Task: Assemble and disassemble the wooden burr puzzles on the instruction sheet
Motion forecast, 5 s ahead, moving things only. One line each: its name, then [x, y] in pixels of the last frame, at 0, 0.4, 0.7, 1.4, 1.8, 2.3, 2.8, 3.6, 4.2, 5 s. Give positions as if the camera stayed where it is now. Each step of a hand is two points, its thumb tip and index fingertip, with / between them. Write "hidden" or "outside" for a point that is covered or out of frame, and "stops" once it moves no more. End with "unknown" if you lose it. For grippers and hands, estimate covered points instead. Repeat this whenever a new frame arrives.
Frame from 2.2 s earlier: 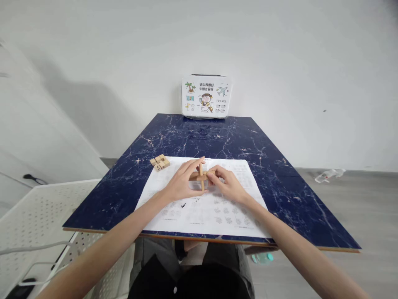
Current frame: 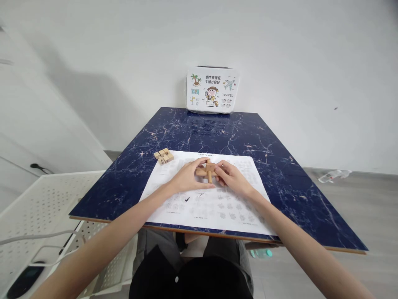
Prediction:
flat slotted wooden slat: [209, 174] [206, 165] [205, 164] [209, 170] [210, 171] [211, 171] [211, 174] [207, 167] [206, 172] [208, 173]
left hand: [215, 187]/[211, 160] [212, 177]/[210, 162] [210, 174]/[212, 162] [205, 163]/[219, 163] [204, 161]/[218, 163] [199, 165]/[216, 163] [203, 168]/[214, 162] [215, 182]/[208, 152] [209, 178]/[215, 157] [213, 187]/[213, 160]
right hand: [214, 166]/[215, 172] [218, 162]/[215, 169] [217, 165]/[214, 168] [205, 187]/[209, 153] [205, 187]/[211, 155] [206, 187]/[210, 155] [206, 188]/[210, 157] [218, 169]/[217, 155] [213, 169]/[214, 166] [214, 168]/[215, 170]

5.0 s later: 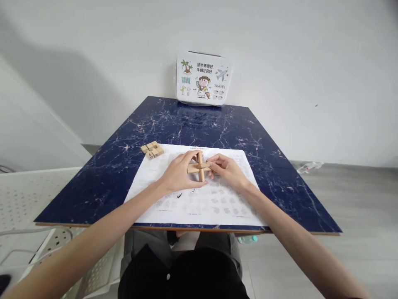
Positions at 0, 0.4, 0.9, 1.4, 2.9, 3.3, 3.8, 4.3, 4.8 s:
left hand: [206, 183]/[206, 154] [206, 187]/[206, 156] [209, 186]/[204, 161] [210, 187]/[205, 162] [210, 189]/[205, 165] [210, 191]/[208, 159] [205, 181]/[206, 162] [206, 184]/[205, 163] [205, 182]/[204, 152]

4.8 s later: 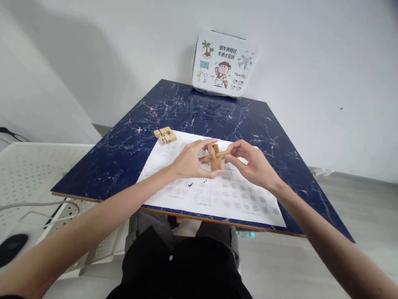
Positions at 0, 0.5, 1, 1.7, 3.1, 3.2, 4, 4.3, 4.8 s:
flat notched wooden slat: [215, 158] [216, 163] [214, 164] [218, 172] [210, 159] [204, 157] [180, 169] [184, 171] [172, 146]
flat slotted wooden slat: [216, 157] [218, 162] [216, 164] [220, 175] [212, 163] [213, 161] [187, 172] [185, 185] [192, 182]
flat notched wooden slat: [211, 158] [214, 161] [216, 163] [229, 173] [234, 165] [221, 161] [200, 161] stops
left hand: [219, 172]/[221, 141] [220, 176]/[223, 153] [217, 176]/[222, 152] [218, 193]/[231, 154] [221, 160]/[218, 168] [211, 155]/[207, 168] [183, 164]/[184, 172] [187, 167]/[188, 174] [175, 136]/[175, 148]
right hand: [226, 156]/[227, 154] [227, 166]/[227, 165] [227, 167]/[224, 167] [234, 180]/[228, 181] [215, 173]/[214, 164] [213, 170]/[213, 163] [195, 174]/[188, 168] [203, 183]/[194, 185] [210, 182]/[204, 181]

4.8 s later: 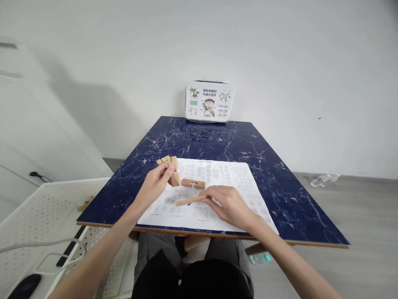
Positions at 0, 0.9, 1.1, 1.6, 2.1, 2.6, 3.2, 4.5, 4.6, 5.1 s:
flat notched wooden slat: [173, 173] [193, 192] [193, 187] [189, 190] [163, 186] [158, 186] stops
flat slotted wooden slat: [191, 200] [195, 168] [194, 170] [192, 176] [167, 174] stops
flat notched wooden slat: [193, 184] [195, 178] [195, 179] [192, 182] [165, 180] [160, 179] stops
left hand: [174, 166]/[176, 174] [192, 187]/[194, 189] [192, 184]/[196, 178] [196, 193]/[198, 177] [167, 188]/[170, 176] [136, 183]/[138, 181] [139, 183]/[138, 182] [132, 182]/[134, 182] stops
right hand: [204, 199]/[200, 199] [201, 171]/[201, 172] [201, 174]/[200, 172] [218, 199]/[215, 190] [218, 200]/[215, 195] [220, 201]/[215, 197] stops

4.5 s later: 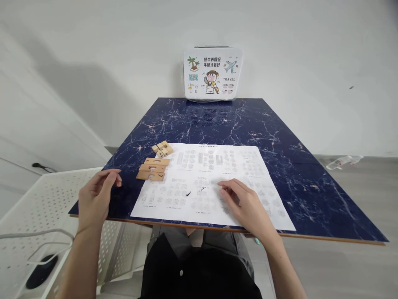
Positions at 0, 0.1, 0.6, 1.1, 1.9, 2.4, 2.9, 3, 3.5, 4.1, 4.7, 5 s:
pale notched wooden block: [158, 151] [158, 151] [158, 151] [158, 151] [158, 151] [158, 151] hidden hidden hidden [199, 179] [197, 182] [195, 182]
pale notched wooden block: [163, 149] [163, 149] [163, 149] [163, 149] [163, 149] [163, 149] [178, 154] [183, 156] [206, 165] [208, 177] stops
pale notched wooden block: [168, 147] [168, 147] [168, 147] [168, 147] [168, 147] [168, 147] [166, 146] [167, 146] [209, 164] [213, 175] [215, 176] [215, 177]
left hand: [117, 173]/[120, 173] [117, 174]/[119, 173] [118, 174]/[121, 173] [118, 175]/[122, 174] [119, 174]/[122, 173] [140, 169]/[138, 163] [174, 149]/[159, 140] [175, 148]/[162, 141] [219, 171]/[205, 161] [215, 194]/[203, 164] [205, 192]/[200, 174] [203, 194]/[196, 175]
right hand: [223, 191]/[217, 187] [223, 191]/[217, 188] [223, 192]/[216, 189] [221, 192]/[215, 190] [222, 191]/[216, 189] [222, 191]/[216, 189] [223, 190]/[216, 188] [223, 189]/[216, 188] [224, 188]/[218, 189] [245, 185]/[243, 185] [221, 194]/[217, 182] [220, 194]/[215, 182]

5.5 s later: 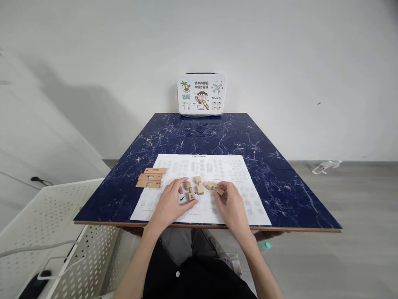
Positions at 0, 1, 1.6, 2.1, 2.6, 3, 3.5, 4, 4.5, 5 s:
pale notched wooden block: [189, 190] [175, 182] [184, 184] [188, 187] [186, 188] [187, 186] [182, 188] [188, 191] [193, 192] [199, 186]
pale notched wooden block: [199, 185] [189, 189] [198, 193] [197, 191] [194, 189] [193, 192] [191, 183] [197, 197] [199, 199] [204, 194]
pale notched wooden block: [215, 189] [198, 181] [198, 181] [198, 181] [198, 181] [198, 181] [201, 186] [207, 187] [200, 195] [206, 187]
left hand: [195, 200]/[188, 181] [176, 188]/[181, 187] [183, 189]/[187, 182] [192, 192]/[195, 183] [191, 193]/[193, 181] [189, 190]/[194, 180] [181, 185]/[188, 184] [190, 191]/[193, 189] [192, 194]/[195, 185] [199, 186]/[203, 177]
right hand: [217, 191]/[217, 189] [191, 197]/[193, 191] [198, 196]/[197, 190] [200, 195]/[197, 191] [201, 198]/[192, 194] [200, 201]/[189, 193] [202, 192]/[205, 183] [210, 190]/[209, 190] [206, 196]/[200, 193] [210, 193]/[207, 188]

